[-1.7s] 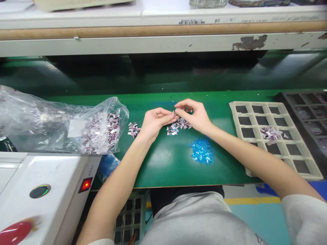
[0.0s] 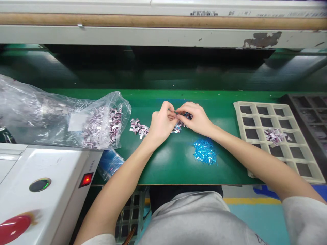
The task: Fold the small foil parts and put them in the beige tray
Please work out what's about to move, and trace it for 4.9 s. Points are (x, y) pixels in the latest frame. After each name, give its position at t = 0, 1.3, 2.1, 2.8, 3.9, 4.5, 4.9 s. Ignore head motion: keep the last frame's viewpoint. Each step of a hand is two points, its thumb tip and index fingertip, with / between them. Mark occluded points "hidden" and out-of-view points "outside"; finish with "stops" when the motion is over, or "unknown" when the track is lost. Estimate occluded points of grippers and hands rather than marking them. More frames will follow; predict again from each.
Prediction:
small silver-purple foil part: (176, 114) (187, 118) hidden hidden hidden hidden hidden
small silver-purple foil part: hidden hidden (141, 116) (160, 112) (177, 107) (178, 111) (179, 113)
left hand: (178, 120)/(173, 113) (142, 121)/(139, 118) (138, 111)/(143, 107) (161, 107)/(158, 108) (180, 107)/(173, 111) (181, 115)/(173, 111) (180, 117)/(174, 113)
right hand: (179, 116)/(175, 116) (187, 121)/(186, 113) (195, 100)/(189, 99) (192, 102)/(188, 100) (186, 101)/(185, 104) (181, 110)/(179, 112) (180, 111)/(178, 113)

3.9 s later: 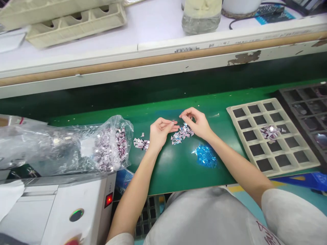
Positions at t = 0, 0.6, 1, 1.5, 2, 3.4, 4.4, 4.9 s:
small silver-purple foil part: (174, 121) (176, 124) (177, 126) (176, 128) hidden hidden hidden hidden
small silver-purple foil part: hidden hidden hidden hidden (143, 135) (172, 122) (185, 124) hidden
left hand: (177, 122)/(171, 124) (179, 127)/(171, 124) (179, 128)/(173, 126) (179, 129)/(174, 126) (143, 136)/(141, 138) (176, 124)/(170, 124) (151, 142)/(150, 137) (148, 142)/(150, 144)
right hand: (182, 115)/(182, 116) (178, 123)/(177, 126) (178, 124)/(176, 126) (178, 127)/(175, 121) (184, 120)/(181, 115) (173, 120)/(172, 122) (180, 127)/(178, 123) (186, 112)/(183, 110)

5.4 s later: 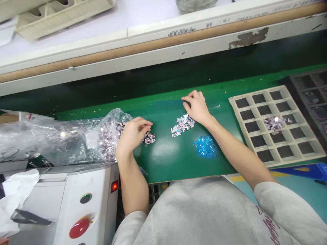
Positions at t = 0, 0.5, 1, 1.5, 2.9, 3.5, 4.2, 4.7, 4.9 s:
small silver-purple foil part: (151, 126) (168, 119) (170, 116) (170, 115) hidden hidden hidden hidden hidden
small silver-purple foil part: hidden hidden hidden hidden (155, 133) (164, 123) (169, 118) (171, 120) (172, 120)
left hand: (150, 127)/(153, 127) (170, 121)/(165, 119) (168, 113)/(165, 115) (169, 115)/(166, 118) (156, 134)/(155, 136) (164, 124)/(165, 124) (171, 120)/(169, 120) (172, 122)/(171, 121) (172, 122)/(171, 121)
right hand: (185, 103)/(181, 101) (183, 102)/(182, 105) (172, 113)/(172, 114) (173, 113)/(172, 115) (186, 105)/(181, 103) (186, 103)/(182, 101) (175, 113)/(176, 115) (174, 117)/(174, 120) (174, 117)/(174, 119)

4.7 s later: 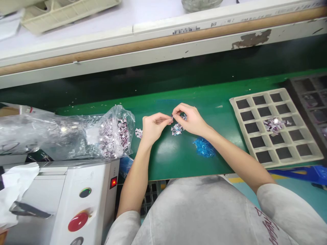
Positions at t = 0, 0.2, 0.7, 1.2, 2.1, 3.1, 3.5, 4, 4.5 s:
small silver-purple foil part: hidden hidden hidden (150, 132) (164, 118) (170, 121) (182, 118) hidden hidden
small silver-purple foil part: hidden hidden hidden hidden hidden hidden hidden (153, 132) (161, 122)
left hand: (173, 120)/(172, 119) (173, 121)/(172, 120) (162, 120)/(161, 116) (152, 132)/(149, 133) (168, 120)/(161, 119) (173, 123)/(166, 121) (151, 132)/(147, 129) (152, 133)/(152, 133) (163, 125)/(160, 125)
right hand: (175, 115)/(175, 118) (175, 115)/(175, 118) (177, 118)/(175, 116) (183, 106)/(180, 103) (180, 105)/(179, 107) (172, 119)/(167, 114) (180, 119)/(175, 114) (184, 104)/(181, 97) (184, 102)/(181, 104)

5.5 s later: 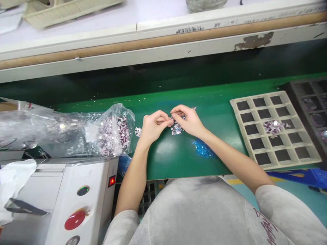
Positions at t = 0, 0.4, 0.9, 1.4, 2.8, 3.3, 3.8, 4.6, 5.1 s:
small silver-purple foil part: hidden hidden (156, 129) (162, 125) (175, 119) hidden hidden hidden hidden
small silver-purple foil part: hidden hidden hidden hidden hidden hidden (155, 121) (170, 117) (170, 119)
left hand: (174, 120)/(167, 121) (169, 123)/(165, 118) (157, 130)/(156, 130) (166, 128)/(161, 127) (164, 126)/(161, 122) (153, 138)/(152, 137) (157, 120)/(159, 123) (173, 118)/(166, 117) (175, 121)/(168, 118)
right hand: (172, 115)/(172, 116) (176, 118)/(172, 115) (183, 108)/(179, 103) (183, 103)/(179, 102) (176, 119)/(174, 116) (181, 108)/(177, 104) (184, 104)/(180, 101) (171, 112)/(170, 114) (172, 118)/(167, 115)

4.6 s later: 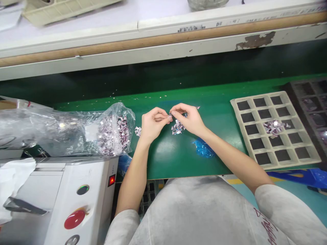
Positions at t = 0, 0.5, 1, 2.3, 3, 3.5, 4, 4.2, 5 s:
small silver-purple foil part: hidden hidden (151, 135) (171, 121) (172, 118) (172, 119) (175, 117) (176, 118) hidden
left hand: (174, 117)/(166, 116) (175, 120)/(169, 117) (152, 136)/(150, 135) (175, 123)/(169, 123) (175, 121)/(168, 121) (176, 121)/(168, 121) (173, 119)/(167, 113) (157, 106)/(151, 100) (148, 130)/(152, 128)
right hand: (172, 112)/(170, 113) (172, 117)/(168, 114) (181, 115)/(178, 111) (184, 102)/(182, 104) (175, 116)/(174, 119) (174, 116)/(174, 119) (176, 118)/(172, 114) (181, 120)/(176, 118) (183, 102)/(183, 99)

